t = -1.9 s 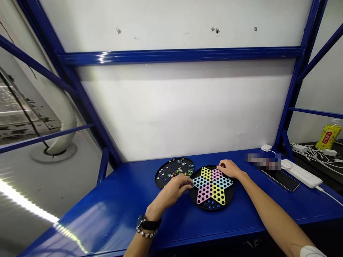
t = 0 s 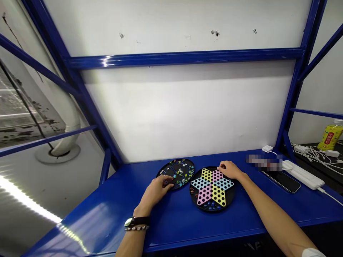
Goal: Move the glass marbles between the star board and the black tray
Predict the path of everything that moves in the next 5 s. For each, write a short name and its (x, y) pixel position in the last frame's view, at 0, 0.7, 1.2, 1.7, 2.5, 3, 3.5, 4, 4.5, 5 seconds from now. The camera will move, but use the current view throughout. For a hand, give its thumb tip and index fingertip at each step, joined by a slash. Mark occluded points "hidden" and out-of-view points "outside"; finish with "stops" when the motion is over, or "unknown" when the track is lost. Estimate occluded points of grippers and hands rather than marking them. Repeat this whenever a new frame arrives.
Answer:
red glass marble: hidden hidden hidden hidden hidden hidden (173, 163) (194, 190) hidden hidden
left hand: (172, 184)/(173, 180) (162, 183)/(166, 183) (168, 182)/(171, 181) (171, 185)/(171, 188) (196, 189)/(197, 190) (168, 170)/(173, 162) (173, 164)/(175, 164) (196, 191)/(195, 191) (176, 172)/(175, 176) (179, 184)/(179, 184)

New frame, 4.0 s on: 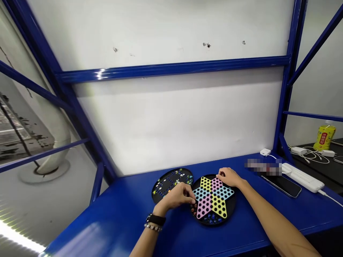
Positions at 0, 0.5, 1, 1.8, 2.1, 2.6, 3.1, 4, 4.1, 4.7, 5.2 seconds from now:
teal glass marble: hidden hidden hidden (183, 194) (181, 208) (191, 227) hidden hidden hidden hidden hidden
left hand: (197, 202)/(196, 202) (174, 182)/(174, 187) (178, 196)/(179, 196) (184, 195)/(185, 194) (191, 181)/(193, 179) (197, 217)/(196, 209) (166, 188)/(168, 185) (193, 184)/(195, 183) (194, 183)/(198, 181) (190, 173)/(190, 175) (192, 177)/(196, 175)

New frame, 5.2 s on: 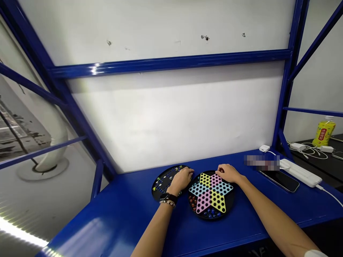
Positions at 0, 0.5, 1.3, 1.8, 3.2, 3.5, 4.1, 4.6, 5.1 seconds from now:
left hand: (191, 173)/(195, 172) (190, 174)/(192, 173) (187, 169)/(188, 167) (178, 180)/(180, 178) (187, 188)/(187, 185) (185, 189)/(187, 187) (181, 182)/(183, 180) (177, 167)/(177, 166) (183, 167)/(184, 165)

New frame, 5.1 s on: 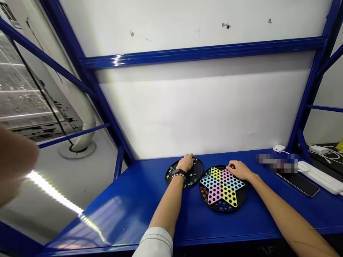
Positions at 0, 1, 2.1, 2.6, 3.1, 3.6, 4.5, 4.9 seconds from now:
green glass marble: hidden (219, 160) (222, 160) (225, 160) (225, 167) hidden hidden hidden
left hand: (193, 159)/(194, 157) (217, 160)/(217, 159) (185, 157)/(186, 157) (171, 175)/(174, 174) (172, 175)/(175, 174) (187, 170)/(189, 170) (186, 165)/(187, 165) (189, 171)/(188, 175)
right hand: (227, 167)/(231, 171) (228, 168)/(231, 171) (225, 162)/(225, 159) (224, 161)/(224, 163) (225, 164)/(226, 169) (224, 162)/(228, 170) (227, 159)/(226, 167) (227, 159)/(226, 167)

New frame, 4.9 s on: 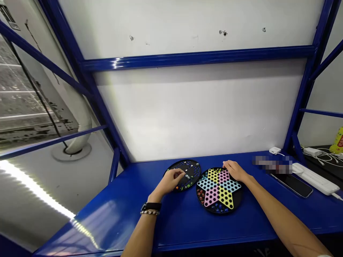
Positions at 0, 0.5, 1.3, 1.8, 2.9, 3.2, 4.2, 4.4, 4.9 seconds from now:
yellow-green glass marbles: (184, 173) (185, 180) (188, 177) (185, 171) (219, 173) (217, 171) stops
left hand: (186, 173)/(186, 177) (187, 179)/(186, 176) (190, 178)/(190, 177) (186, 172)/(187, 172) (221, 173)/(219, 174) (207, 162)/(206, 165) (181, 186)/(177, 190) (180, 183)/(178, 186) (180, 170)/(181, 170)
right hand: (224, 161)/(224, 169) (224, 162)/(224, 169) (224, 161)/(223, 170) (224, 162)/(223, 170) (300, 191)/(282, 189) (263, 188)/(262, 199) (247, 177)/(252, 189) (239, 171)/(245, 182) (228, 161)/(233, 168)

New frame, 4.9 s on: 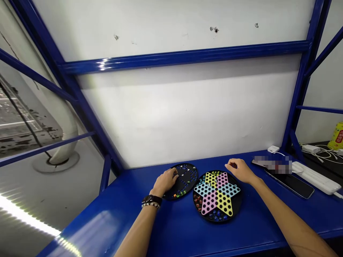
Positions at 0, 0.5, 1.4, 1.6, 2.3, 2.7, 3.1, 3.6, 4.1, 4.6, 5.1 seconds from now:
left hand: (176, 175)/(177, 175) (196, 165)/(196, 165) (199, 167)/(199, 169) (209, 175)/(209, 176) (212, 181)/(212, 183) (208, 184)/(210, 186) (209, 178)/(210, 181) (202, 200)/(202, 201) (200, 202)/(200, 205) (224, 179)/(224, 179) (230, 181)/(235, 179)
right hand: (225, 164)/(231, 171) (228, 166)/(234, 173) (218, 178)/(216, 177) (217, 180)/(216, 182) (218, 187)/(218, 181) (207, 198)/(207, 196) (214, 185)/(211, 181) (218, 180)/(216, 182) (231, 171)/(229, 173) (232, 168)/(231, 170) (237, 161)/(237, 165)

